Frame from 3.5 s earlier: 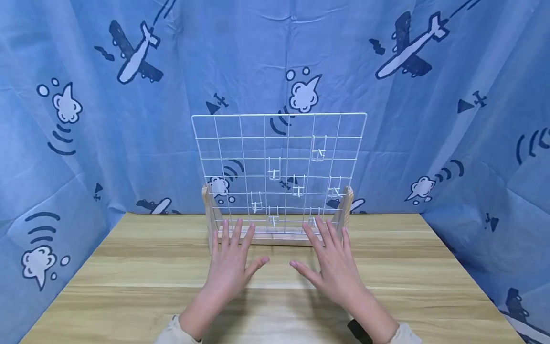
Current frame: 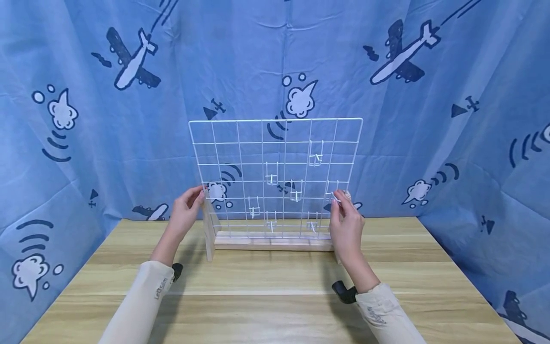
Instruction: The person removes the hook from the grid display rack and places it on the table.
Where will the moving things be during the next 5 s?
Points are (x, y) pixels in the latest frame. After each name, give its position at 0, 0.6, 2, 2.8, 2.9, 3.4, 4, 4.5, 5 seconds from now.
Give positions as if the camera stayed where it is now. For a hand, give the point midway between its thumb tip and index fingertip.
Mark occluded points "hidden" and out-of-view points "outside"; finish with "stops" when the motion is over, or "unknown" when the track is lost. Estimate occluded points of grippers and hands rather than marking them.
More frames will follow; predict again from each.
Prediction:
white wire hook: (332, 193) (333, 192) (341, 188) (342, 196) (340, 198) (333, 205) (322, 219) (318, 230) (316, 241)
right hand: (343, 196) (344, 195) (351, 194) (352, 203) (351, 205) (346, 214) (337, 229) (334, 240) (329, 251)

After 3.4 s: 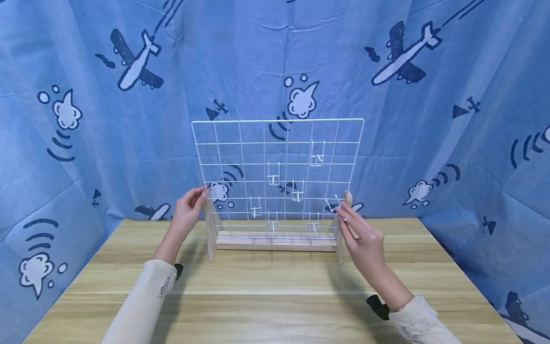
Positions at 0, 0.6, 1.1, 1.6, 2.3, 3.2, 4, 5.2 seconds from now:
white wire hook: (334, 205) (324, 219) (320, 229) (317, 240) (317, 251) (319, 258) (318, 263) (318, 268)
right hand: (348, 214) (339, 229) (335, 240) (331, 251) (331, 259) (332, 264) (329, 272) (330, 280)

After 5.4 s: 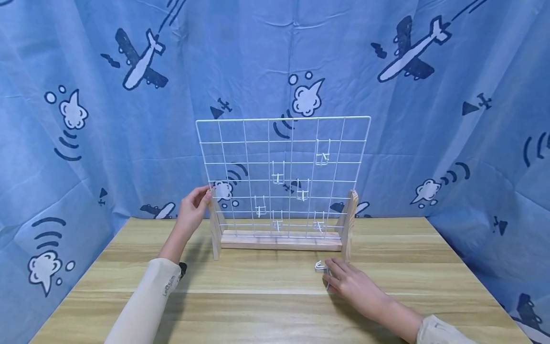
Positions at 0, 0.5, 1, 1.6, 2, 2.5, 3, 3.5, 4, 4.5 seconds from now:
right hand: (335, 280) (338, 266) (337, 241) (331, 230) (329, 229) (327, 227) (326, 225) (327, 222) (330, 222) (324, 226)

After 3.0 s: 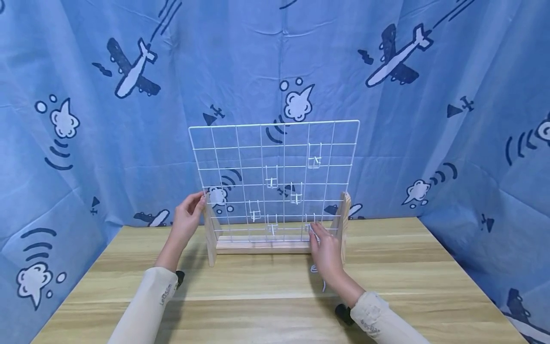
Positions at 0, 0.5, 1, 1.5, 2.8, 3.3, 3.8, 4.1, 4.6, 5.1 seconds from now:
white wire hook: (310, 226) (312, 222) (313, 222) (308, 225) (292, 252) (292, 262) (292, 267) (293, 269) stops
right hand: (320, 227) (321, 224) (324, 224) (318, 228) (304, 256) (307, 266) (310, 271) (311, 273) (309, 277) (309, 286)

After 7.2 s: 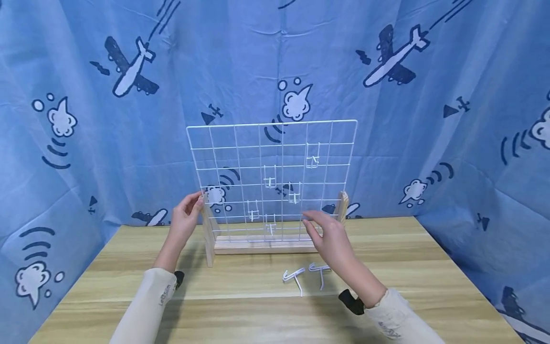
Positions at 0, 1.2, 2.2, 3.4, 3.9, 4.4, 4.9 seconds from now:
white wire hook: (294, 196) (296, 195) (294, 189) (283, 202) (274, 215) (267, 229) (263, 239)
right hand: (312, 218) (304, 196) (301, 191) (293, 210) (285, 226) (281, 240) (277, 249)

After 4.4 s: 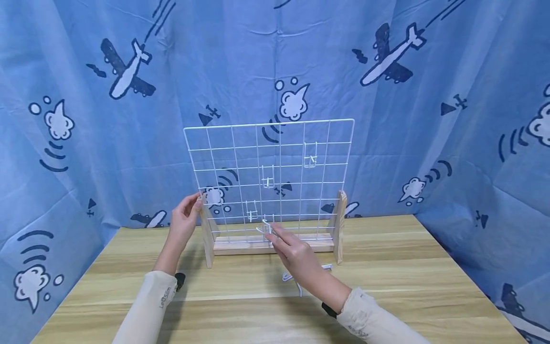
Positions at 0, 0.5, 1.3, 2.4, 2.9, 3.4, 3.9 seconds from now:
white wire hook: (266, 229) (262, 239) (260, 257) (263, 267) (263, 272) stops
right hand: (279, 240) (276, 249) (274, 266) (280, 275) stops

